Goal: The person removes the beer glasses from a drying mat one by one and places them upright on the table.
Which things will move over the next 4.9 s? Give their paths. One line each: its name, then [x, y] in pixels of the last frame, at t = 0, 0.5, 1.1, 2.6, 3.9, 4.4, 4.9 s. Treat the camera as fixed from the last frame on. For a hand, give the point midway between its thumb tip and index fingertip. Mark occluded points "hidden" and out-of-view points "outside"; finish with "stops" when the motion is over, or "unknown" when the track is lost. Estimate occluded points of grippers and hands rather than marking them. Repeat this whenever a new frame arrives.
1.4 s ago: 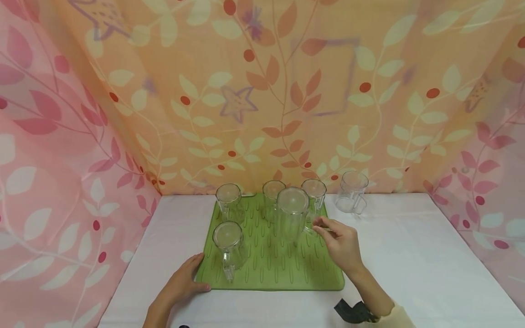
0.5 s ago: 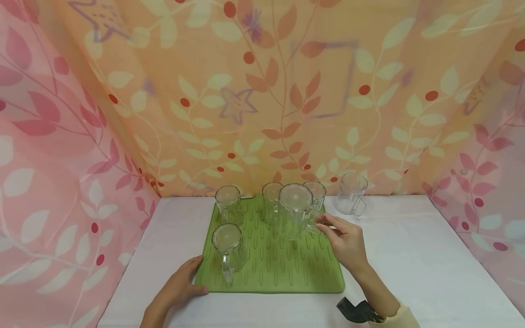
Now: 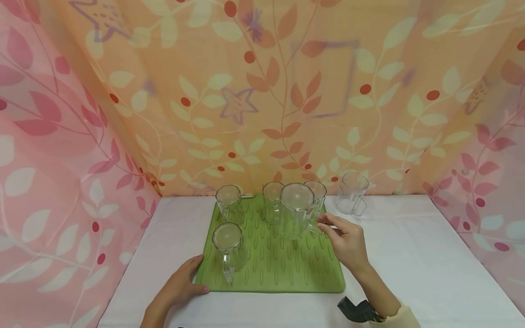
clear glass beer mug: [296, 211] [296, 211] [297, 210] [296, 203] [288, 212] [285, 214] [282, 215]
left hand: [204, 275] [204, 275] [203, 275] [195, 255] [226, 212] [250, 203] [262, 197]
right hand: [318, 222] [319, 222] [319, 221] [321, 219] [317, 224] [314, 225] [308, 227]

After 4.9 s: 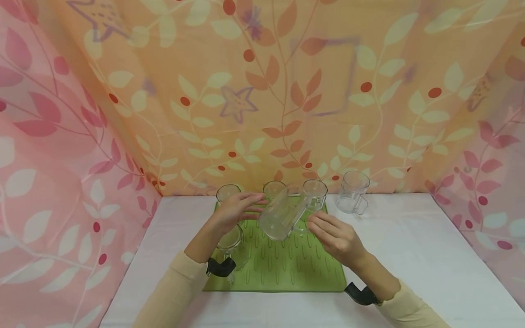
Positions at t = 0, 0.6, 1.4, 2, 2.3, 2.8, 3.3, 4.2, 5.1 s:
clear glass beer mug: [283, 215] [280, 217] [279, 220] [279, 218] [276, 221] [273, 221] [276, 223] [279, 230] [284, 234]
left hand: [263, 197] [275, 202] [278, 208] [277, 209] [276, 208] [271, 209] [272, 211] [272, 219] [277, 228]
right hand: [309, 227] [305, 230] [304, 232] [302, 232] [298, 239] [300, 235] [306, 226] [312, 218] [312, 222]

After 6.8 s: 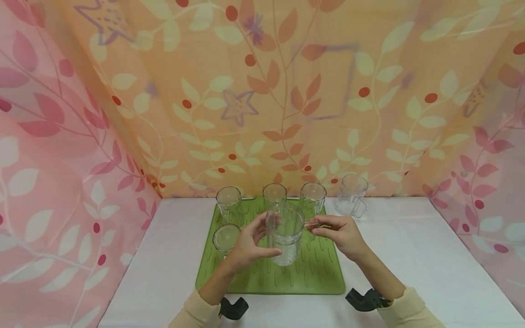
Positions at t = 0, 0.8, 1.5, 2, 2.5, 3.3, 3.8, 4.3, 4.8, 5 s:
clear glass beer mug: [285, 234] [286, 233] [297, 221] [308, 208] [317, 196] [338, 179] [361, 171] [377, 167] [388, 167] [391, 169]
left hand: [279, 232] [278, 230] [273, 229] [260, 228] [241, 229] [215, 236] [202, 248] [203, 253] [205, 261] [207, 265]
right hand: [311, 228] [313, 225] [326, 217] [338, 207] [348, 199] [369, 186] [388, 182] [403, 176] [413, 178] [414, 180]

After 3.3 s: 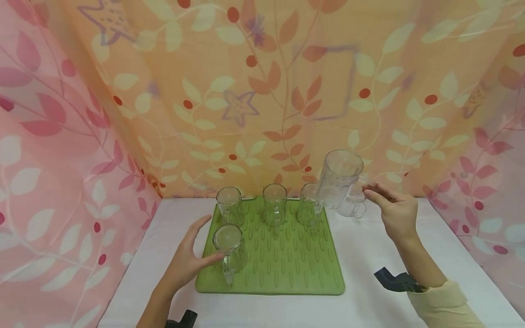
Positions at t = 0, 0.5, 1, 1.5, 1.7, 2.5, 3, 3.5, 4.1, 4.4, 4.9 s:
clear glass beer mug: [339, 179] [361, 171] [377, 167] [387, 168] [390, 170] [397, 180] [390, 189] [384, 194] [379, 196] stops
left hand: [216, 236] [203, 247] [203, 253] [205, 261] [207, 265] [205, 273] stops
right hand: [369, 187] [388, 182] [403, 177] [413, 179] [414, 181] [419, 190] [409, 199] [401, 203] [395, 208] [389, 209] [387, 210]

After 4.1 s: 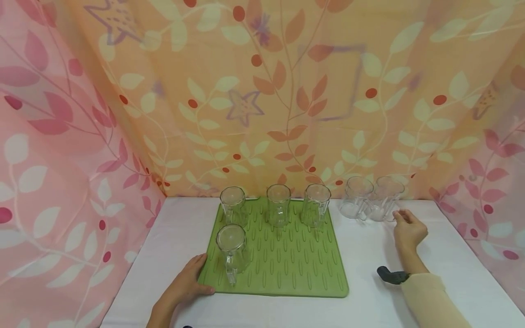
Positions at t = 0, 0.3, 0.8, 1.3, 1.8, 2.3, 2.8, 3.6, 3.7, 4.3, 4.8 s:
right hand: [401, 211] [395, 211] [392, 212] [401, 213] [387, 217] [352, 219] [302, 232] [242, 266] [239, 270] [226, 278] [220, 279]

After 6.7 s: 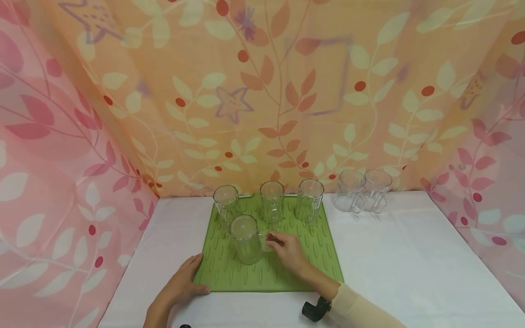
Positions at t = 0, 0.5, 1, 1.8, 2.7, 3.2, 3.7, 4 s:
clear glass beer mug: [246, 240] [252, 240] [258, 237] [277, 225] [292, 215] [295, 211] [293, 209] [292, 205]
right hand: [264, 241] [272, 237] [279, 236] [300, 226] [316, 219] [319, 215] stops

